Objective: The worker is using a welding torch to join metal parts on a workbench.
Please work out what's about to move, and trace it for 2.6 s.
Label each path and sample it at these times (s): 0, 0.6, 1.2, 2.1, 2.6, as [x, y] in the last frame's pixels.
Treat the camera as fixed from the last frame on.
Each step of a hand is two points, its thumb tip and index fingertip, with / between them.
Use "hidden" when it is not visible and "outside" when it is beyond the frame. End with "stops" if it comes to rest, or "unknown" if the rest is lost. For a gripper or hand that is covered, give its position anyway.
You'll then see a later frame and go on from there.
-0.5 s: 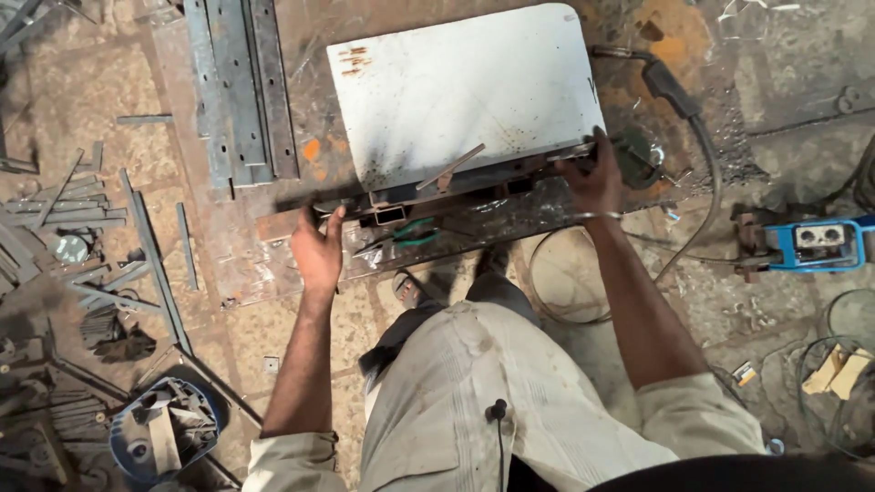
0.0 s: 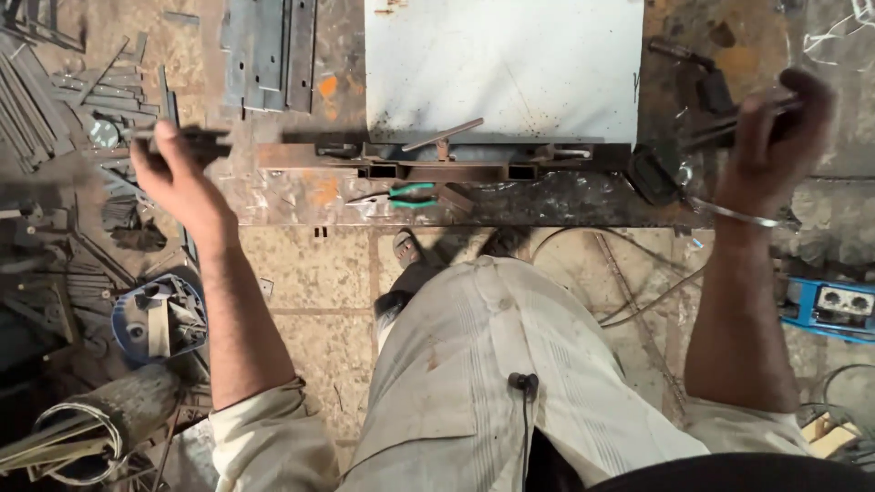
dark metal holding clip: [185, 144] [297, 223] hidden hidden hidden
dark metal holding clip: [738, 123] [585, 199] hidden hidden hidden
grey steel strip with welded pins: [462, 153] [462, 153] [452, 126] [471, 6] outside
left hand: [179, 128]/[178, 120] [288, 204]/[298, 207] [407, 153]/[407, 135] [460, 67]/[450, 68] [444, 61]/[434, 28]
right hand: [756, 100]/[765, 89] [573, 194]/[579, 188] [487, 152]/[485, 139] [508, 54]/[507, 54] [559, 125]/[565, 103]

